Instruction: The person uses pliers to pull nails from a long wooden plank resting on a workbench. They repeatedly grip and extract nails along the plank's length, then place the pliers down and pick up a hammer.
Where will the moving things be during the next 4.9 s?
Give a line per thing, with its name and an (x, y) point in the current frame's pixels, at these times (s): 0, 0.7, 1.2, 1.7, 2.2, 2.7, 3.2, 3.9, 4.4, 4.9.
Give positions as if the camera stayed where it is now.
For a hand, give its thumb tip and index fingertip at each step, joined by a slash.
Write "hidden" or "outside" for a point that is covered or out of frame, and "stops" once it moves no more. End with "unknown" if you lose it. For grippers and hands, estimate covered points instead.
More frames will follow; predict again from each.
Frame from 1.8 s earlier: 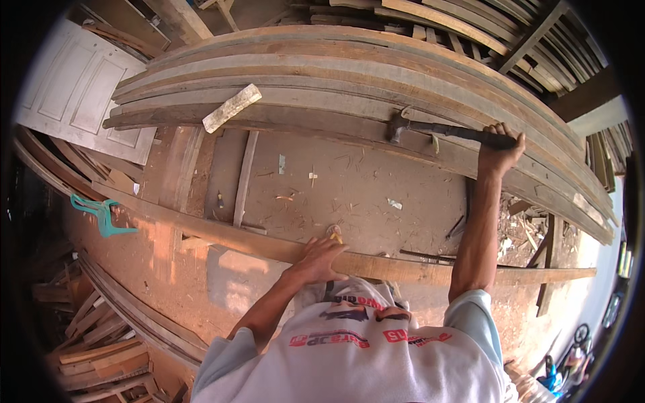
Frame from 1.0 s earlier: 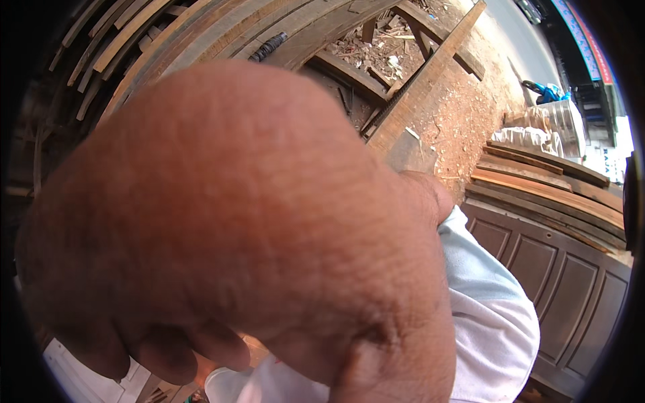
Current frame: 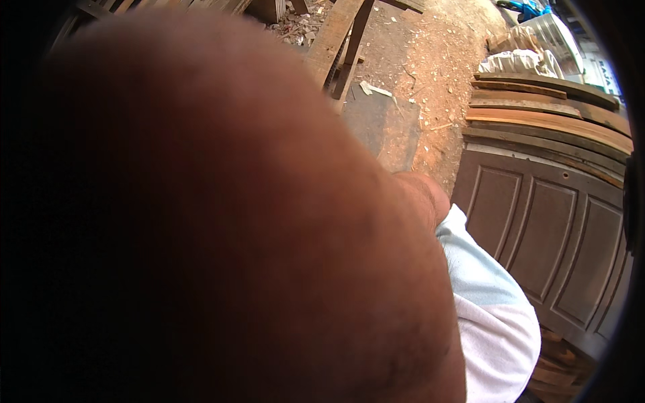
long light-brown wooden plank: (331, 45) (363, 20) (280, 74) (139, 123) (113, 114) (120, 92) (269, 77) outside outside outside
dark metal pincer pliers: (303, 82) (303, 82) (303, 82) (303, 82) (303, 82) (292, 99) (398, 72) (376, 131) (361, 84) (367, 35)
left hand: (215, 229)/(184, 211) (316, 112)/(293, 84) (270, 115)/(247, 92) (264, 94)/(215, 105) (254, 85)/(209, 105) (250, 89)/(210, 105) (266, 98)/(243, 100) (283, 94)/(255, 83) (285, 96)/(260, 88) (283, 117)/(252, 92)

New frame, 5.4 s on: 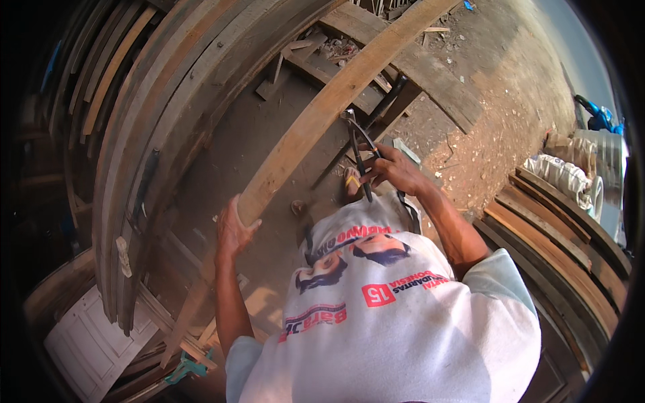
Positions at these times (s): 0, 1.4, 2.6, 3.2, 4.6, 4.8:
long light-brown wooden plank: (264, 184) (261, 194) (231, 245) (245, 200) (248, 203) (247, 205)
dark metal pincer pliers: (363, 149) (369, 148) (337, 196) (337, 170) (326, 178) (305, 191)
left hand: (258, 223)/(238, 194) (259, 219)/(240, 193) (261, 232)/(240, 207) (253, 219)/(231, 189) stops
right hand: (376, 163)/(361, 151) (373, 140)/(375, 154) (352, 183)/(353, 171) (350, 176)/(340, 163) (342, 173)/(336, 176) (317, 182)/(315, 195)

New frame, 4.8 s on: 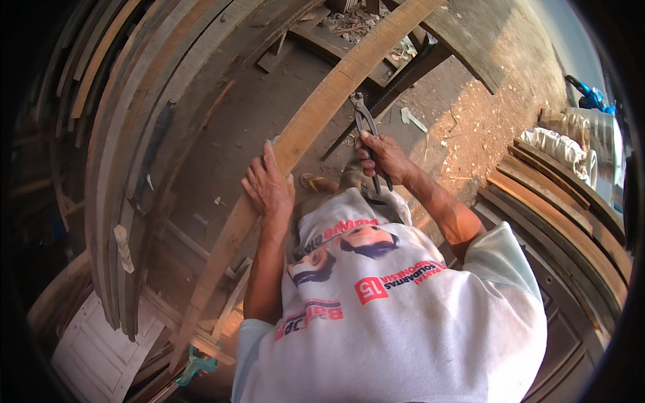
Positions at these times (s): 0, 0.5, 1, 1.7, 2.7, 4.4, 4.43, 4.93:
long light-brown wooden plank: (280, 163) (281, 157) (277, 161) (275, 163) (281, 152) (243, 225) (243, 223) (260, 185)
dark metal pincer pliers: (367, 133) (377, 131) (407, 95) (368, 132) (427, 71) (372, 125) (372, 125) (387, 139)
left hand: (288, 178)/(266, 142) (288, 177)/(268, 139) (281, 181)/(260, 145) (280, 181)/(259, 145) (279, 185)/(257, 149) (290, 160)/(275, 134) (291, 160)/(277, 134) (261, 219)/(236, 190)
right hand: (363, 132)/(359, 147) (378, 134)/(368, 129) (411, 92)/(401, 97) (368, 133)/(356, 128) (434, 70)/(417, 69) (372, 87)/(364, 93) (373, 94)/(365, 97) (389, 143)/(378, 131)

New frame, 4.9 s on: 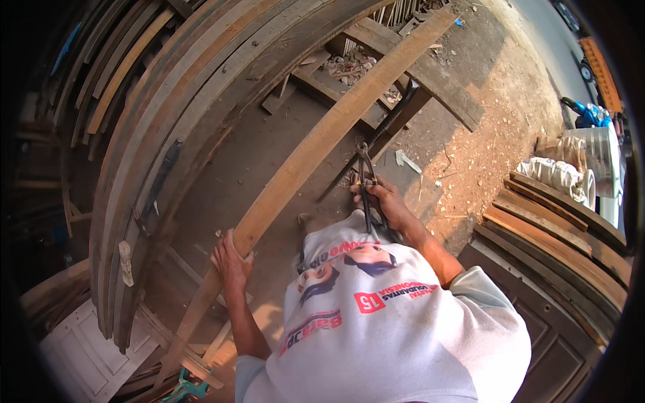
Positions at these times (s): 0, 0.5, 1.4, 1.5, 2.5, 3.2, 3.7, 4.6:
long light-brown wooden plank: (252, 224) (269, 195) (272, 193) (272, 194) (268, 199) (271, 195) (268, 194) (256, 212)
dark metal pincer pliers: (367, 183) (388, 142) (394, 126) (396, 123) (410, 116) (381, 125) (374, 120) (412, 121)
left hand: (252, 254)/(230, 226) (280, 207)/(260, 180) (281, 208)/(259, 183) (280, 208)/(259, 183) (277, 212)/(255, 185) (274, 214)/(254, 185) (273, 214)/(256, 180) (253, 243)/(235, 209)
right hand: (368, 187)/(359, 176) (396, 150)/(383, 138) (399, 135)/(396, 133) (402, 129)/(403, 129) (412, 115)/(401, 115) (378, 116)/(368, 132) (371, 111)/(359, 128) (419, 127)/(405, 119)

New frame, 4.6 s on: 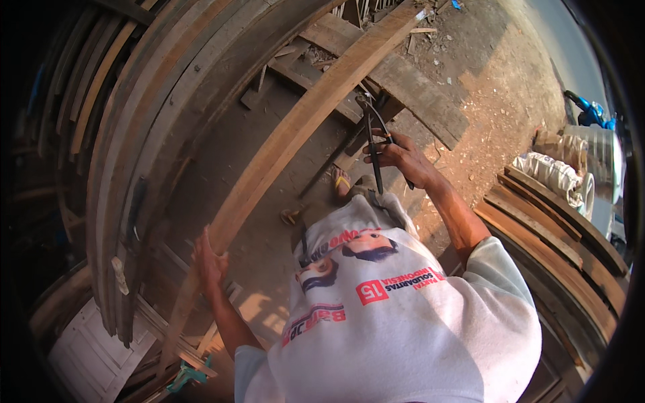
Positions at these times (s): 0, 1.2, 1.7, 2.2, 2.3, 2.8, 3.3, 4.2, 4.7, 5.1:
long light-brown wooden plank: (225, 227) (224, 225) (205, 263) (206, 268) (217, 257) (221, 214) (235, 222) (234, 222) (238, 222) (241, 221)
dark metal pincer pliers: (378, 136) (344, 128) (374, 133) (369, 152) (369, 159) (380, 146) (379, 131) (355, 133) (354, 164) (409, 135)
left hand: (224, 256)/(205, 226) (223, 253)/(205, 224) (234, 245)/(212, 221) (235, 246)/(218, 228) (230, 262)/(209, 244) (236, 235)/(202, 211) (240, 238)/(217, 221) (239, 239)/(217, 222) (238, 245)/(223, 222) (240, 247)/(224, 225)
right hand: (384, 145)/(372, 132) (334, 129)/(325, 142) (368, 138)/(358, 140) (363, 150)/(358, 150) (366, 162)/(360, 159) (381, 160)/(371, 151) (381, 141)/(371, 135) (351, 129)/(341, 145) (352, 166)/(344, 164) (413, 145)/(399, 134)

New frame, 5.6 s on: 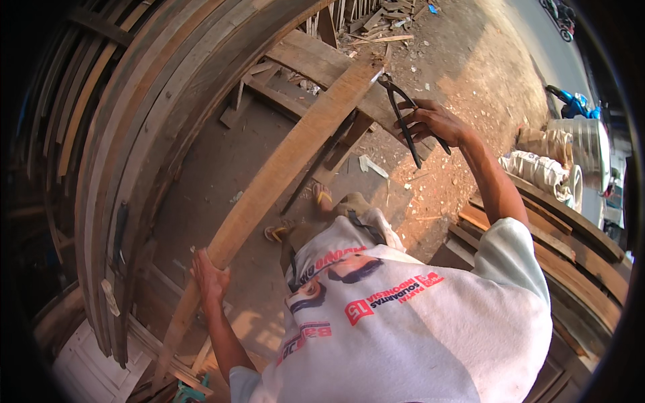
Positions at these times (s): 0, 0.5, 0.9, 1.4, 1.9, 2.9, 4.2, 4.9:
dark metal pincer pliers: (406, 113) (397, 112) (341, 164) (356, 167) (420, 100) (417, 80) (413, 99) (411, 92)
right hand: (411, 109)/(398, 107) (393, 101)/(387, 115) (335, 173)/(327, 170) (367, 177)/(355, 170) (425, 109)/(421, 102) (439, 95)/(424, 71) (416, 97)/(407, 96) (409, 90)/(408, 104)

